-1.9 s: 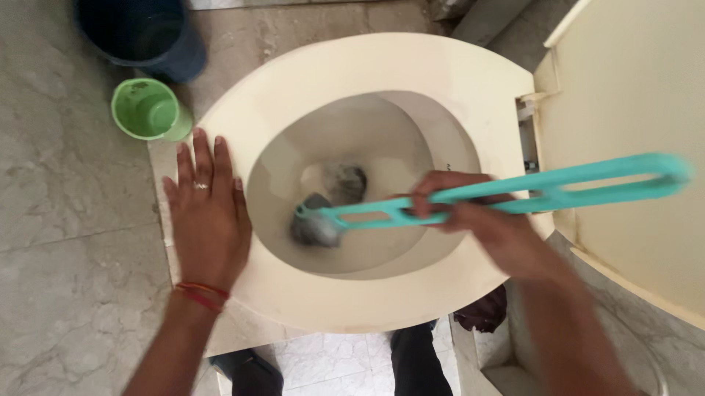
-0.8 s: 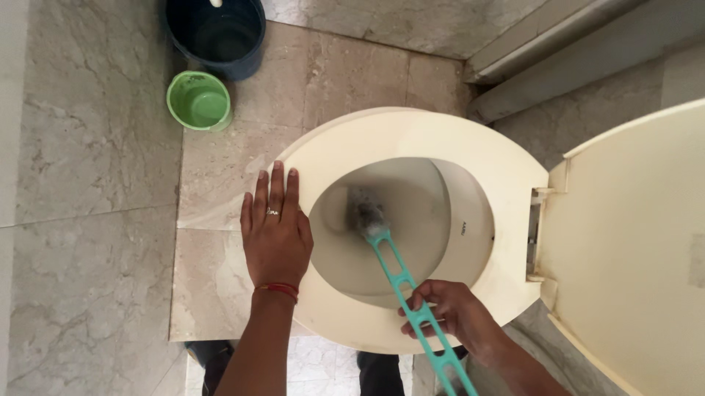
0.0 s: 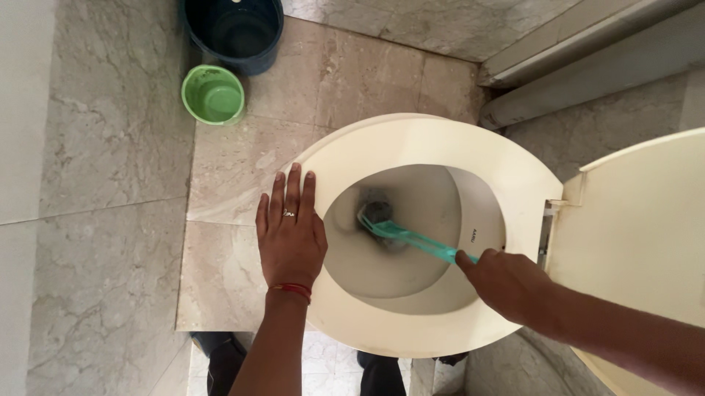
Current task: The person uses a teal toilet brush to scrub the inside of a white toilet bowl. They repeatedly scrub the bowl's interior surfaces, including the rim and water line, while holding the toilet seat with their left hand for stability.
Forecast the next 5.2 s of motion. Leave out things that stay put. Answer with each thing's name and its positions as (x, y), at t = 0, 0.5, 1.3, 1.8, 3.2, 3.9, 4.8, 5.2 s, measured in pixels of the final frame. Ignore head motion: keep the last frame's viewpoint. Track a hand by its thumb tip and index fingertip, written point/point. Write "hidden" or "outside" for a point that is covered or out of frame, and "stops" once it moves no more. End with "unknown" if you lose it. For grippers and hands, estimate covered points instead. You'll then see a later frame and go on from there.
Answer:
teal toilet brush: (438, 251) (467, 222) (508, 229) (497, 261) (515, 235) (427, 262) (375, 232) (382, 231)
left hand: (310, 213)/(309, 173) (308, 213)/(308, 174) (309, 207)/(310, 169) (310, 204)/(312, 165) (317, 194)/(312, 158) (316, 193)/(312, 157) (315, 196)/(308, 164) (314, 191)/(306, 157)
right hand: (487, 277)/(461, 247) (541, 271)/(503, 222) (553, 212)/(556, 226) (514, 255)/(512, 258) (549, 249)/(548, 249) (452, 277)/(459, 298) (371, 236)/(370, 241) (385, 252)/(388, 255)

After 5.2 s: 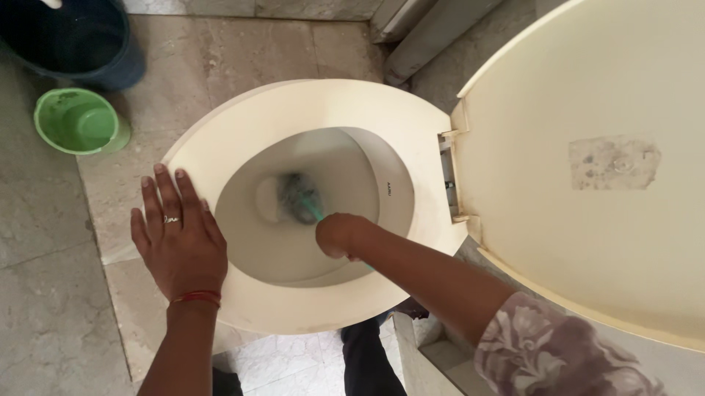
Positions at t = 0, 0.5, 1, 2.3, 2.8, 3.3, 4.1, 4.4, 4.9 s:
teal toilet brush: (322, 219) (317, 211) (292, 217) (305, 223) (323, 227) (322, 235) (326, 221) (324, 252) (320, 225)
left hand: (204, 203)/(181, 170) (217, 203)/(205, 171) (232, 204)/(210, 169) (220, 202)/(204, 169) (219, 205)/(199, 172) (214, 206)/(194, 174) (213, 210)/(189, 178) (215, 210)/(193, 177) (217, 211)/(196, 177)
right hand: (330, 240)/(333, 242) (311, 211)/(313, 212) (276, 219)/(273, 222) (297, 231)/(293, 234) (322, 251)/(333, 255) (332, 252)/(339, 256) (332, 241)/(342, 244) (349, 272)/(347, 257) (319, 228)/(331, 236)

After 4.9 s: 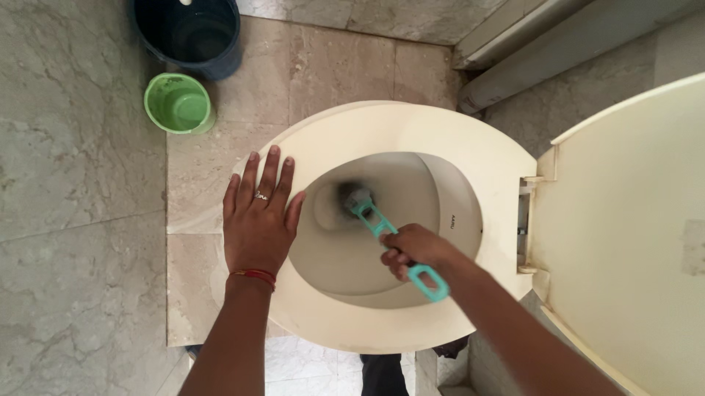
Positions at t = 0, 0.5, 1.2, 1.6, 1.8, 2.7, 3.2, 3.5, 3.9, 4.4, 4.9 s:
teal toilet brush: (386, 232) (367, 233) (379, 261) (375, 249) (369, 240) (398, 264) (376, 239) (382, 244) (393, 255) (382, 250) (384, 237)
right hand: (383, 235)/(393, 245) (355, 250)/(357, 259) (387, 279)/(392, 273) (369, 260)/(373, 266) (364, 245)/(364, 249) (403, 287)/(408, 290) (372, 244)/(373, 251) (371, 262)/(376, 267) (411, 293)/(412, 271) (383, 262)/(379, 267) (381, 253)/(384, 260)

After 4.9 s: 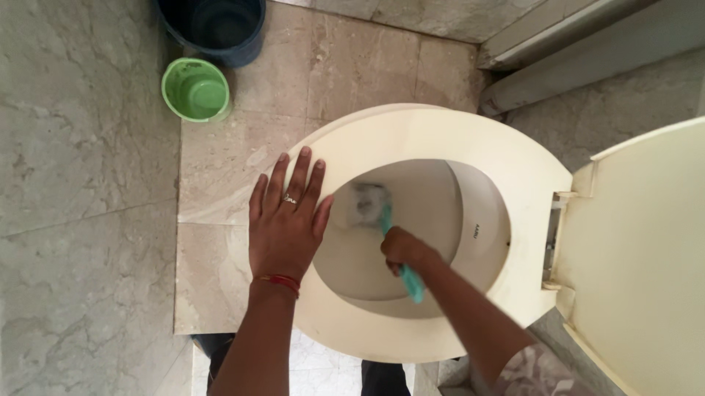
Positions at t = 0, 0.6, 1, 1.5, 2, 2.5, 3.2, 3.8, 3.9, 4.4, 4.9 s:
teal toilet brush: (391, 236) (410, 270) (390, 241) (392, 237) (406, 253) (458, 257) (442, 278) (505, 294) (505, 305) (439, 276) (457, 270)
right hand: (388, 253)/(390, 259) (416, 287)/(423, 288) (387, 253)/(386, 254) (390, 260)/(395, 266) (413, 275)/(417, 278) (471, 269)/(452, 272) (463, 302)/(464, 296) (518, 330)/(513, 327) (519, 338)/(510, 330) (452, 309)/(445, 286) (462, 308)/(455, 286)

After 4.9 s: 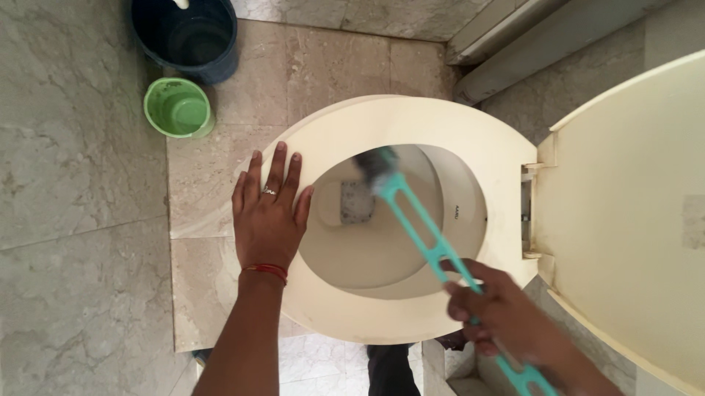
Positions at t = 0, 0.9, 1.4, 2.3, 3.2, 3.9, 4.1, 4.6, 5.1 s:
teal toilet brush: (443, 255) (402, 283) (424, 253) (434, 277) (503, 252) (481, 270) (448, 295) (439, 292) (449, 266)
right hand: (451, 291)/(443, 272) (426, 312)/(419, 288) (468, 275)/(439, 243) (497, 293)/(466, 269) (515, 275)/(513, 281) (537, 287)/(506, 256) (514, 316)/(479, 281) (498, 315)/(465, 281) (497, 286)/(471, 256)

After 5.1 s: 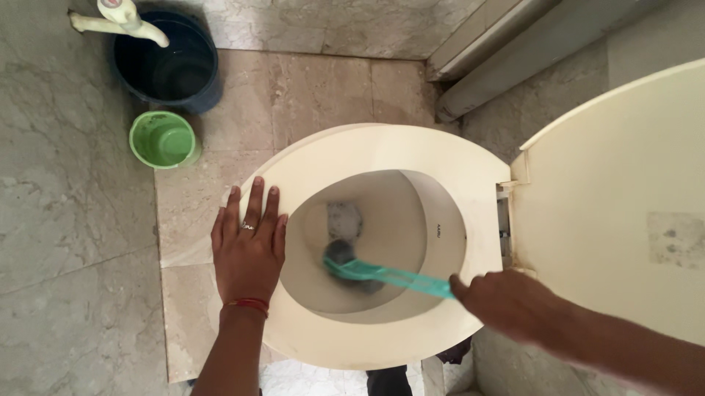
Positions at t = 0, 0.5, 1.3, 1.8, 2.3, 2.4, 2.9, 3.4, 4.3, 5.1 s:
teal toilet brush: (434, 287) (433, 286) (436, 273) (485, 276) (429, 310) (447, 301) (423, 281) (370, 305) (407, 316) (387, 301)
right hand: (482, 304)/(454, 275) (481, 299)/(453, 269) (478, 279)/(457, 251) (494, 297)/(486, 304) (482, 331)/(460, 309) (498, 336)/(483, 310) (429, 303)/(412, 298) (392, 352)/(384, 334) (425, 342)/(420, 321) (397, 330)/(390, 318)

